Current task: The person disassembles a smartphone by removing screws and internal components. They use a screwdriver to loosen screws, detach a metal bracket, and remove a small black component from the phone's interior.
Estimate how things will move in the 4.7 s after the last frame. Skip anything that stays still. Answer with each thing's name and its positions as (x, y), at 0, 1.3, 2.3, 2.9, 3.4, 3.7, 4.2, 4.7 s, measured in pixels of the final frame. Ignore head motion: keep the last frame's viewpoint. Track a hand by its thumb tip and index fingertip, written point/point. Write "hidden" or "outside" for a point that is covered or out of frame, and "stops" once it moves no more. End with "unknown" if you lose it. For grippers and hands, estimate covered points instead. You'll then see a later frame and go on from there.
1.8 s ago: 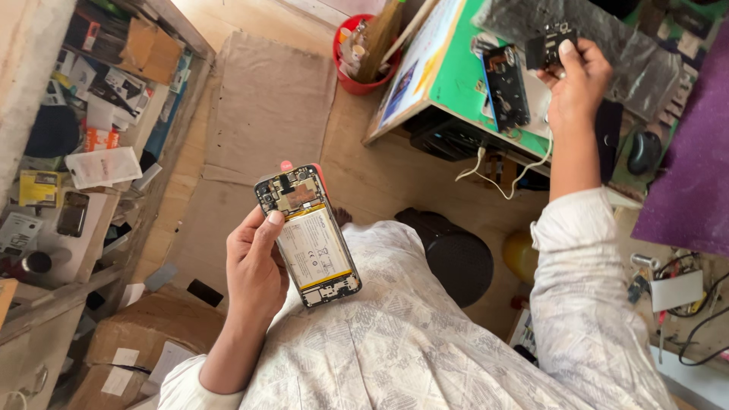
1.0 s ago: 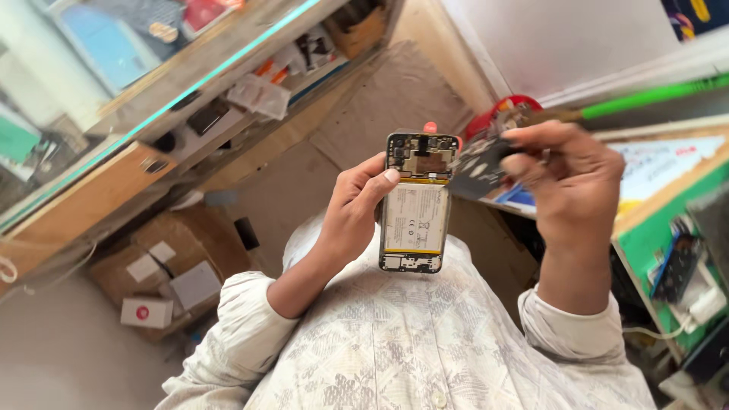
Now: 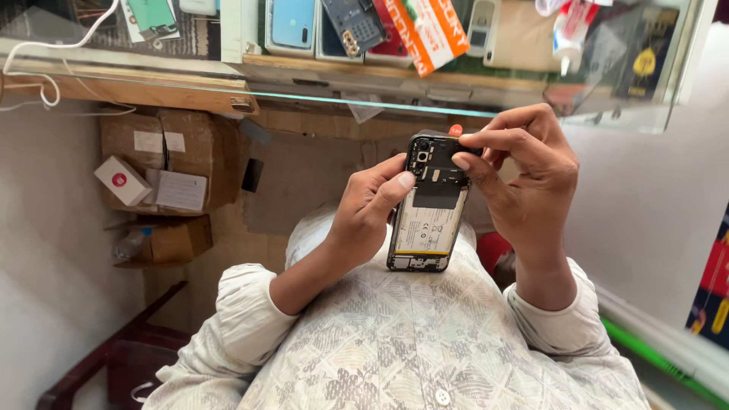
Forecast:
opened smartphone with exposed battery: (429, 207) (385, 97) (375, 103) (390, 118) (383, 115) stops
black motherboard cover plate: (440, 169) (395, 50) (384, 57) (403, 74) (397, 73) (397, 67) (391, 56) (388, 51)
left hand: (409, 176)/(434, 169) (359, 54)/(392, 54) (361, 70)/(387, 66) (374, 89)/(394, 83) (353, 89)/(389, 81) (354, 96)/(387, 77) (361, 78)/(387, 73) (360, 81)/(389, 72)
right hand: (453, 155)/(470, 137) (418, 22)/(426, 12) (395, 22)/outside (403, 54)/(403, 33) (390, 60)/(403, 16) (388, 55)/(404, 12) (383, 50)/(398, 22) (374, 66)/(392, 18)

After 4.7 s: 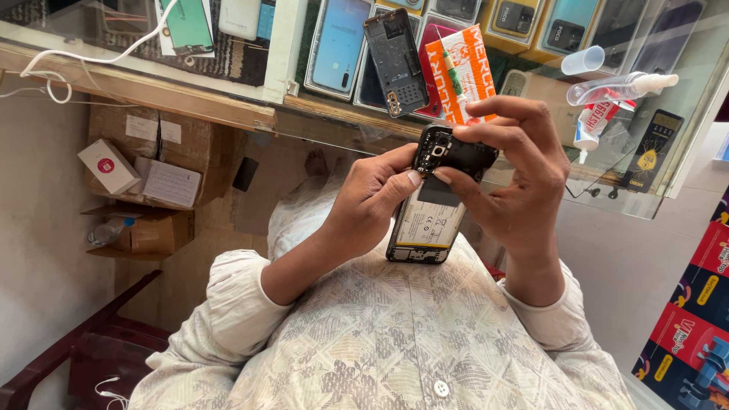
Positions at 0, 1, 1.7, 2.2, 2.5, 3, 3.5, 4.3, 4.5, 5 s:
opened smartphone with exposed battery: (432, 199) (433, 193) (433, 192) (412, 180) (419, 190) (461, 229) (429, 286) outside outside outside
black motherboard cover plate: (453, 157) (545, 147) (511, 193) (496, 184) (539, 192) (628, 280) (576, 378) outside outside outside
left hand: (418, 172)/(442, 162) (416, 173)/(437, 158) (415, 170)/(436, 151) (395, 153)/(415, 140) (405, 161)/(424, 148) (454, 200)/(473, 185) (446, 257)/(465, 252) outside/(521, 404) outside (483, 404)/(500, 393)
right hand: (436, 165)/(464, 132) (568, 128)/(582, 112) (519, 168)/(502, 148) (498, 174)/(504, 129) (520, 190)/(536, 166) (571, 252)/(586, 255) (532, 352)/(533, 360) outside outside outside

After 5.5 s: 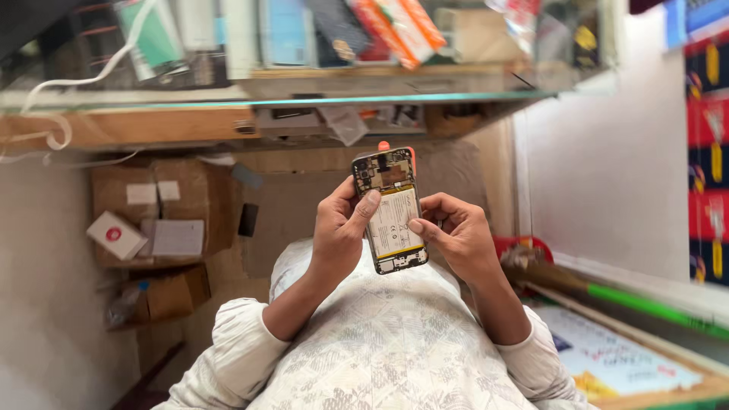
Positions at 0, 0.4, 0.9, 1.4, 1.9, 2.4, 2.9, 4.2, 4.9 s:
opened smartphone with exposed battery: (391, 212) (327, 176) (321, 107) (317, 72) (274, 59) (243, 71) (244, 75) (263, 38) (270, 39)
green and cream screwdriver: (389, 22) (389, 22) (389, 22) (389, 22) (403, 5) (366, 34) (351, 25) (359, 88) (379, 59)
left hand: (378, 195)/(388, 183) (296, 132)/(328, 113) (285, 73)/(310, 51) (285, 39)/(318, 20) (267, 39)/(291, 15) (232, 55)/(259, 30) (235, 67)/(252, 31) (262, 34)/outside (266, 34)/outside
right hand: (413, 225)/(412, 213) (358, 181)/(353, 171) (384, 53)/(385, 48) (389, 23)/(391, 8) (397, 5)/outside (353, 37)/(360, 32) (341, 22)/(347, 19) (322, 88)/(318, 72) (331, 73)/(335, 68)

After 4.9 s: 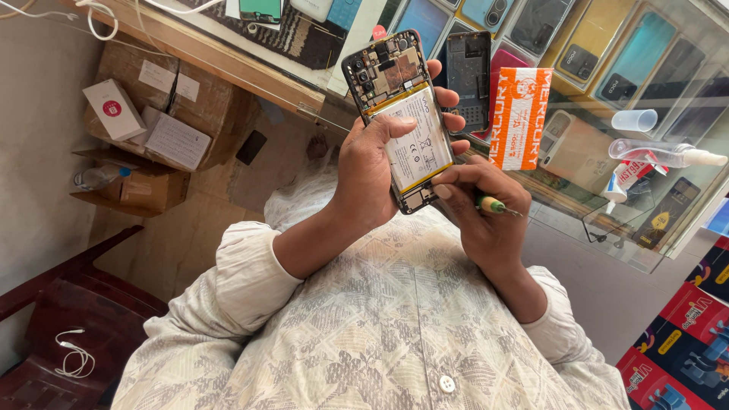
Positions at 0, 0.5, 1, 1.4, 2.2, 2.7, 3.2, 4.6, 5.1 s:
opened smartphone with exposed battery: (402, 123) (402, 120) (404, 119) (413, 121) (412, 97) (411, 71) (399, 70) (410, 102) (422, 114)
green and cream screwdriver: (492, 205) (496, 205) (503, 198) (486, 182) (491, 177) (515, 158) (489, 191) (482, 205) (488, 204)
left hand: (403, 125)/(428, 64) (406, 121)/(432, 63) (407, 119)/(436, 58) (416, 133)/(446, 70) (417, 120)/(440, 64) (447, 159)/(435, 66) (440, 147)/(426, 68) (432, 160)/(437, 96) (435, 162)/(449, 104)
right hand: (439, 183)/(445, 179) (442, 184)/(447, 176) (449, 177)/(456, 167) (450, 189)/(444, 179) (447, 169)/(435, 159) (551, 159)/(509, 124) (489, 200)/(514, 191) (486, 211)/(502, 200) (486, 211)/(509, 201)

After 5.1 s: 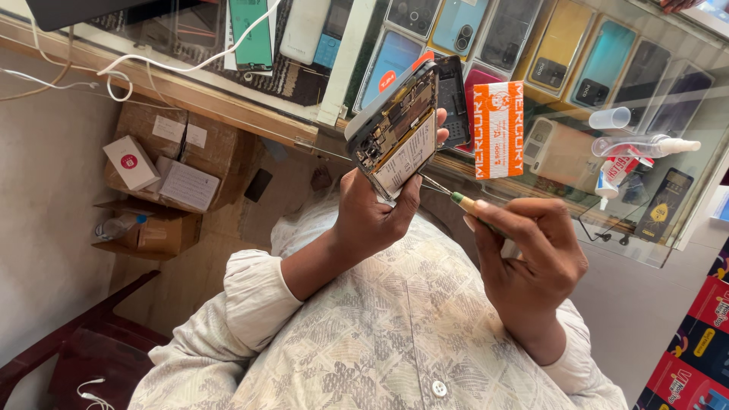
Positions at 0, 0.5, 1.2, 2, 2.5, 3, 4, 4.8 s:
opened smartphone with exposed battery: (398, 131) (387, 116) (372, 104) (369, 100) (373, 95) (370, 100) (344, 97) (388, 101)
green and cream screwdriver: (470, 206) (454, 192) (439, 180) (435, 170) (431, 166) (422, 168) (442, 112) (471, 172)
left hand: (416, 173)/(419, 119) (404, 165)/(398, 109) (389, 158)/(384, 100) (392, 149)/(385, 96) (391, 150)/(382, 96) (386, 153)/(378, 97) (364, 158)/(352, 75) (390, 169)/(405, 87)
right hand: (468, 212)/(486, 200) (449, 194)/(466, 188) (435, 186)/(452, 179) (435, 172)/(449, 172) (433, 170)/(444, 169) (426, 171)/(432, 165) (431, 104)/(440, 104) (446, 163)/(461, 159)

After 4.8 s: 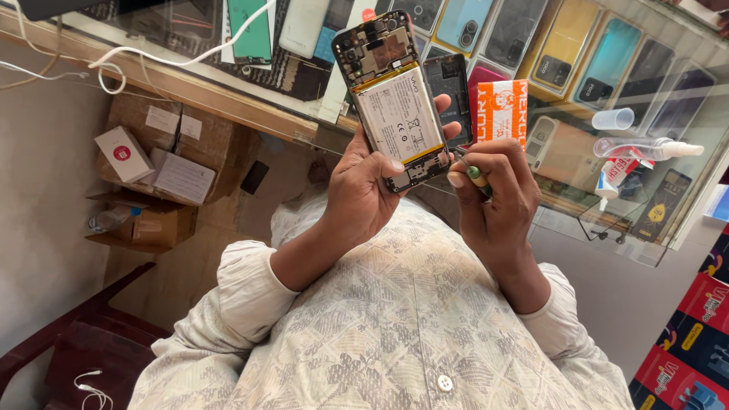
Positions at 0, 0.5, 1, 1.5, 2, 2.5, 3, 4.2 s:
opened smartphone with exposed battery: (393, 102) (404, 110) (410, 117) (411, 117) (410, 117) (408, 117) (412, 118) (405, 121)
green and cream screwdriver: (476, 177) (434, 188) (461, 182) (459, 178) (467, 174) (509, 177) (507, 197) (476, 222)
left hand: (394, 172)/(410, 87) (399, 180)/(423, 98) (399, 189)/(428, 111) (406, 197)/(427, 110) (410, 202)/(427, 112) (424, 192)/(427, 108) (431, 192)/(431, 110) (421, 191)/(419, 117)
right hand: (450, 167)/(466, 163) (427, 187)/(428, 172) (429, 180)/(435, 167) (428, 179)/(435, 166) (435, 176)/(443, 169) (515, 190)/(518, 160) (534, 201)/(512, 194) (480, 234)/(490, 212)

